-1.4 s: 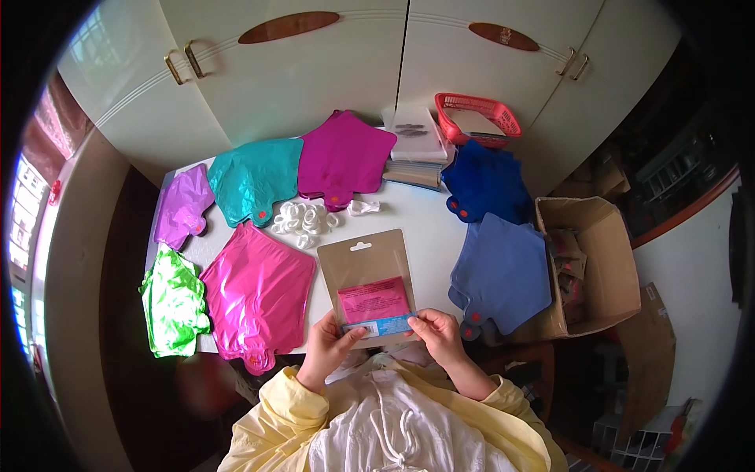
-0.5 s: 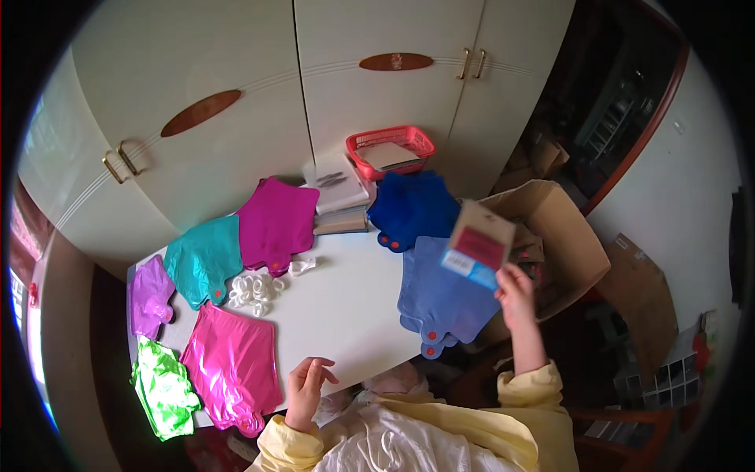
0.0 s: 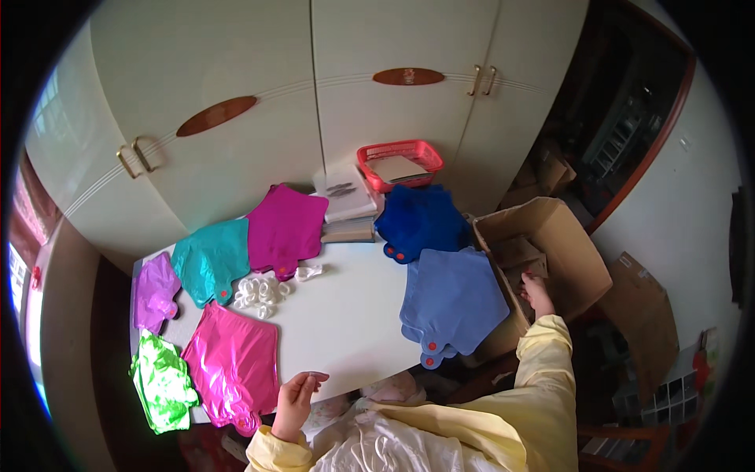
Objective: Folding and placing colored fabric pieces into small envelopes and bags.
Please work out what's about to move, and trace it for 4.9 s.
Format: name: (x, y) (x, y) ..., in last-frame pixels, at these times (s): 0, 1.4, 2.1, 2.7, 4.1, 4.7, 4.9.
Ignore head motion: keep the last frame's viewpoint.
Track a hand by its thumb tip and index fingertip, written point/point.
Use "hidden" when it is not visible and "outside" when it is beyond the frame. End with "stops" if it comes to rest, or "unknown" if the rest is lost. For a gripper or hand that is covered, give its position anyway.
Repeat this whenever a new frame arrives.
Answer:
brown cardboard backing card: (398, 169) (398, 169) (398, 169) (398, 169) (372, 283) (359, 247) (352, 250)
left hand: (316, 378)/(327, 378) (267, 440)/(267, 441) (189, 440)/(188, 438) (285, 296)/(283, 285) (341, 234)/(340, 234) (343, 237)/(342, 237) (342, 240)/(342, 240)
right hand: (526, 273)/(524, 276) (362, 350)/(351, 340) (328, 288)/(323, 270) (322, 269)/(324, 265) (387, 319)/(380, 308) (359, 265)/(359, 260) (356, 264)/(358, 260)

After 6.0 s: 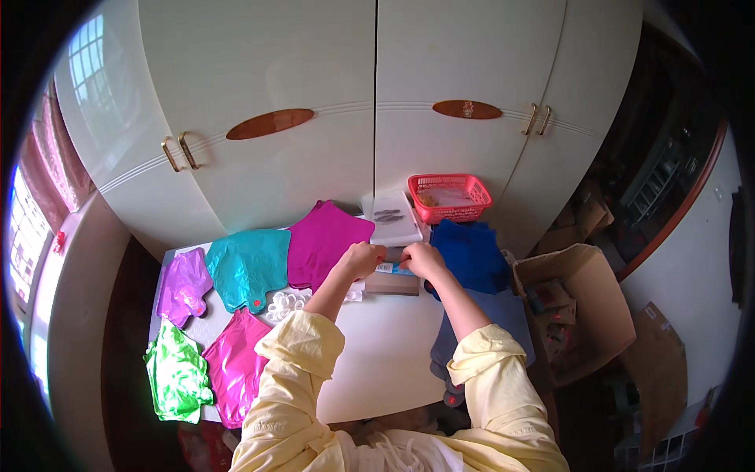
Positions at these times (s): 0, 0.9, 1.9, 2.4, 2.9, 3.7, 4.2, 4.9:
pink foil star balloon: (235, 362) (235, 362) (235, 362) (235, 362) (235, 362) (241, 373) (245, 369) (230, 383)
left hand: (377, 261)/(381, 258) (378, 282)/(379, 277) (356, 277)/(354, 276) unknown
right hand: (402, 266)/(404, 260) (403, 263)/(404, 259) (391, 266)/(389, 262) (314, 322)/(311, 315) (284, 362)/(282, 350) (241, 420)/(246, 414) (241, 399)/(245, 394) (241, 335)/(237, 332)

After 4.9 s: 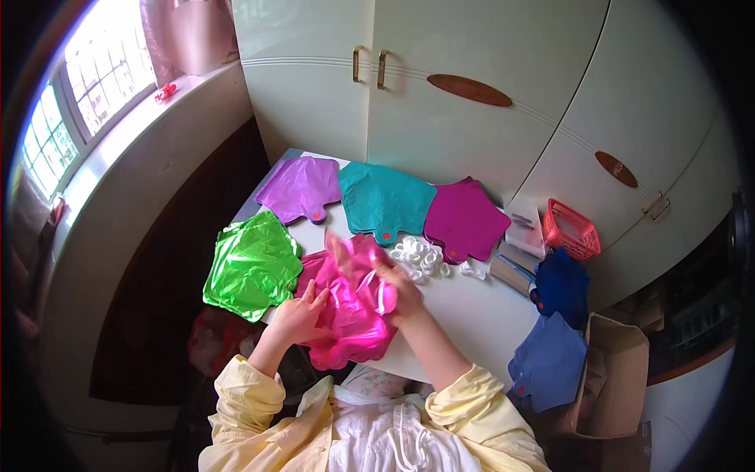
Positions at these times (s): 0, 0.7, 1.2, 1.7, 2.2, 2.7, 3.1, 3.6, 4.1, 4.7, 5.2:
pink foil star balloon: (354, 297) (505, 314) (484, 334) (501, 327) stops
light blue foil star balloon: (549, 362) (549, 362) (549, 362) (549, 362) (548, 362) (541, 363) (615, 375) (667, 317) (568, 287) (569, 287) (584, 298)
dark blue foil star balloon: (563, 284) (563, 284) (563, 284) (563, 284) (563, 284) (563, 284) (563, 284) (563, 284) (563, 284) (556, 267) (555, 284)
left hand: (334, 341)/(325, 287) (364, 328)/(361, 292) (430, 355)/(443, 341) (464, 341)/(472, 322) (495, 370)/(505, 353) (510, 375)/(523, 370) (509, 385)/(527, 379) (507, 385)/(526, 378) (522, 373)/(537, 356) (529, 308)/(536, 292) (534, 303)/(542, 296)
right hand: (376, 257)/(369, 252) (452, 366)/(456, 362) (445, 381)/(456, 365) (509, 362)/(521, 354) (520, 361)/(526, 363) (555, 367)/(561, 368) (669, 365)/(668, 369) (700, 301)/(701, 297) (534, 290)/(538, 287) (538, 282)/(541, 286) (568, 278)/(570, 278)

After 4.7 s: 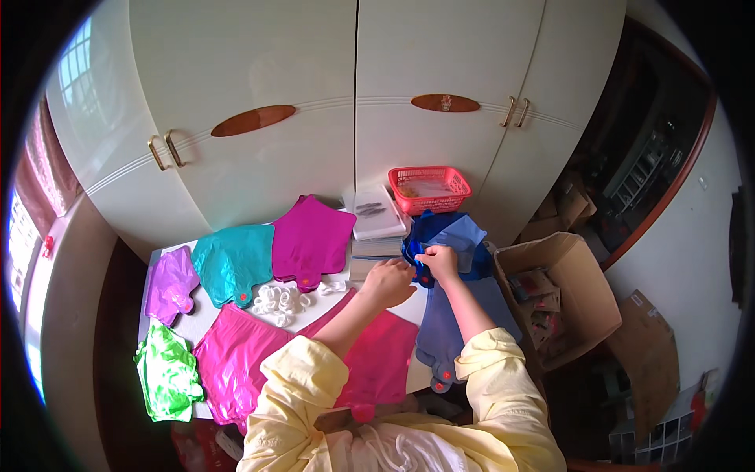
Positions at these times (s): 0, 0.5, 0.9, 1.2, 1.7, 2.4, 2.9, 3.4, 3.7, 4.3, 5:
light blue foil star balloon: (459, 238) (481, 241) (502, 203) (524, 160) (302, 220) (303, 228) (302, 230) (302, 227) (302, 227) (317, 211) (274, 216)
dark blue foil star balloon: (427, 232) (435, 247) (499, 229) (505, 148) (334, 218) (320, 263) (323, 244) (324, 240) (326, 236) (268, 216) (387, 116)
magenta foil star balloon: (311, 241) (311, 241) (311, 241) (311, 241) (311, 241) (311, 241) (302, 256) (294, 271) (293, 267) (299, 245) (381, 157)
left hand: (412, 290)/(412, 270) (422, 278)/(429, 266) (429, 278)/(436, 267) (418, 273)/(425, 255) (262, 279)/(258, 266) (272, 280)/(273, 271) (267, 281)/(272, 271) (279, 269)/(283, 264) (280, 266)/(282, 261) (295, 268)/(295, 261) (304, 273)/(307, 257)
right hand: (418, 256)/(423, 256) (446, 235)/(449, 233) (529, 200)/(537, 199) (502, 160)/(491, 148) (311, 257)/(314, 258) (286, 276)/(295, 270) (287, 268)/(292, 268) (289, 263)/(296, 258) (288, 262)/(298, 257) (310, 230)/(312, 229) (397, 114)/(404, 106)

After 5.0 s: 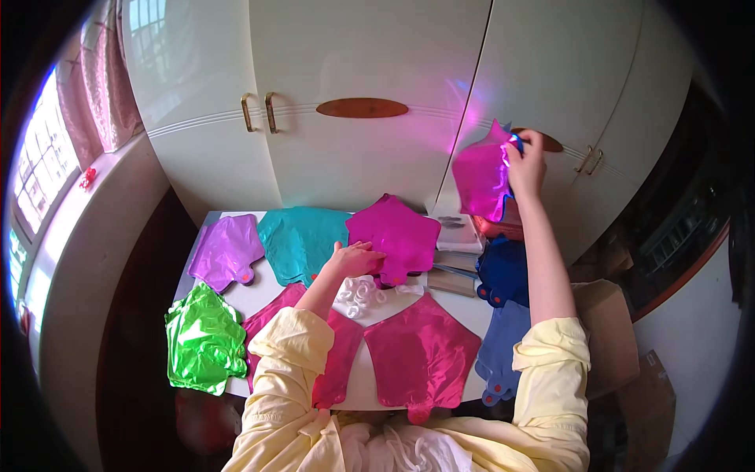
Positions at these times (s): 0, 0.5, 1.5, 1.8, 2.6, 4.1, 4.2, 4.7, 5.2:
light blue foil star balloon: (368, 206) (335, 201) (303, 232) (303, 232) hidden (227, 243) (228, 243) (228, 242) (230, 218)
dark blue foil star balloon: (516, 146) (328, 202) (347, 249) (347, 249) hidden (269, 252) (271, 251) (270, 252) hidden
magenta foil star balloon: (483, 177) (293, 201) hidden hidden (290, 194) hidden hidden hidden hidden
teal foil star balloon: (302, 241) (302, 241) (302, 241) (291, 272) (314, 231) (272, 259) (273, 259) (275, 259) hidden
lilac foil star balloon: (226, 250) (226, 250) (226, 250) (226, 250) (226, 250) (226, 250) (226, 250) (209, 273) (224, 254)
left hand: (378, 269)/(383, 254) (293, 267)/(291, 255) (285, 281)/(283, 268) (284, 275)/(282, 264) (295, 266)/(298, 254) (220, 301)/(214, 288) (220, 299)/(216, 286) (221, 286)/(220, 279) (233, 280)/(232, 265)
right hand: (509, 143)/(516, 138) (306, 248)/(310, 248) (294, 267)/(296, 264) (293, 269)/(299, 262) (342, 203)/(344, 204) (229, 283)/(231, 280) (230, 280)/(231, 278) (229, 276)/(232, 270) (241, 236)/(246, 238)

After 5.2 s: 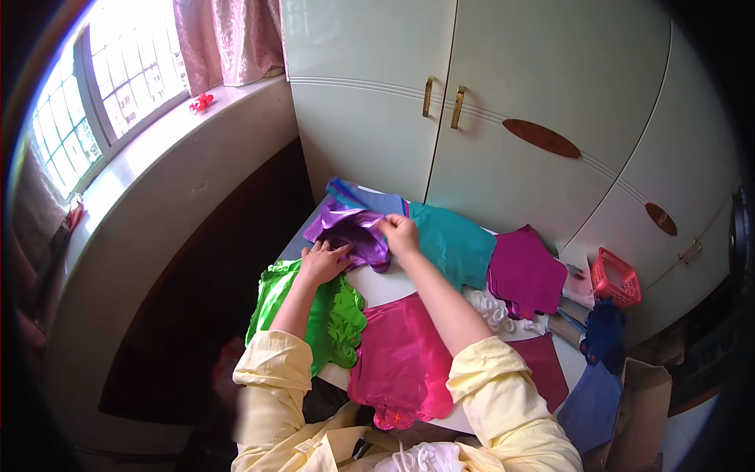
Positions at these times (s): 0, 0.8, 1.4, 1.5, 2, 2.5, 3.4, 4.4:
light blue foil star balloon: (368, 198) (399, 137) (308, 309) (302, 311) (303, 305) (306, 300) hidden (507, 392)
dark blue foil star balloon: hidden hidden (366, 326) (360, 327) (361, 321) (364, 319) hidden (546, 419)
lilac foil star balloon: (352, 232) hidden hidden hidden hidden hidden (528, 156) hidden
green foil star balloon: (321, 316) (321, 316) (321, 316) (321, 316) (321, 316) (302, 371) (535, 229) hidden
left hand: (349, 262)/(350, 246) (322, 276)/(316, 254) (279, 317)/(286, 298) (276, 321)/(283, 303) (254, 336)/(251, 327) (294, 352)/(289, 336) (312, 345)/(302, 319) (469, 419)/(474, 398)
right hand: (376, 220)/(379, 224) (418, 180)/(406, 173) (322, 367)/(323, 364) (319, 372)/(317, 366) (311, 353)/(311, 350) (310, 343)/(311, 338) (577, 191)/(575, 190) (470, 465)/(481, 445)

